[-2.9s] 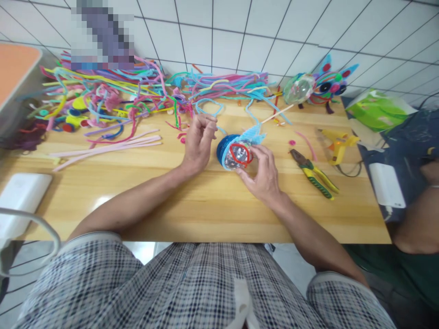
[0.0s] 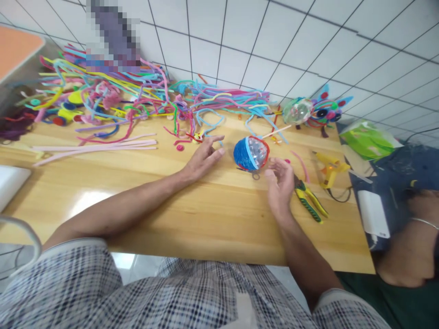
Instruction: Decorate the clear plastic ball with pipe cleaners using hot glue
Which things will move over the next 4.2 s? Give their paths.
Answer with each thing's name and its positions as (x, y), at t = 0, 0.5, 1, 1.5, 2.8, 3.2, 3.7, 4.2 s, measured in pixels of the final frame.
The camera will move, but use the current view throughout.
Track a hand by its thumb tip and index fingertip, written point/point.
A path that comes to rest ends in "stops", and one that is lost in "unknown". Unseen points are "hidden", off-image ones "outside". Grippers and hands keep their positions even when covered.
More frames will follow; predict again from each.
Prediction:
clear plastic ball with blue ears and red pipe cleaner glasses: (251, 154) (244, 166) (241, 166) stops
left hand: (226, 148)/(225, 142) (236, 185)/(237, 151) (235, 187)/(238, 151) (233, 190)/(238, 152) (235, 184)/(236, 152) (235, 184)/(237, 152) (234, 176)/(232, 151) (235, 176)/(233, 154)
right hand: (266, 169)/(272, 160) (243, 183)/(263, 158) (237, 186)/(261, 158) (235, 188)/(258, 158) (267, 168)/(268, 168) (245, 180)/(256, 161) (255, 174)/(256, 161) (252, 172)/(256, 162)

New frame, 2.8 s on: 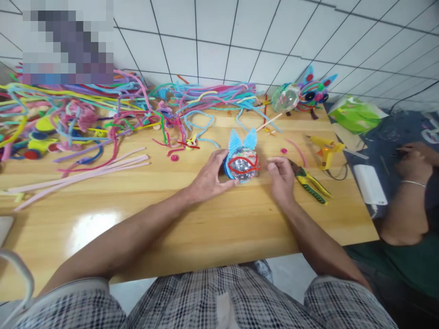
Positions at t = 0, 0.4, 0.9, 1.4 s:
right hand: (267, 163)/(267, 162) (247, 178)/(254, 157) (257, 171)/(254, 157) (253, 170)/(254, 157)

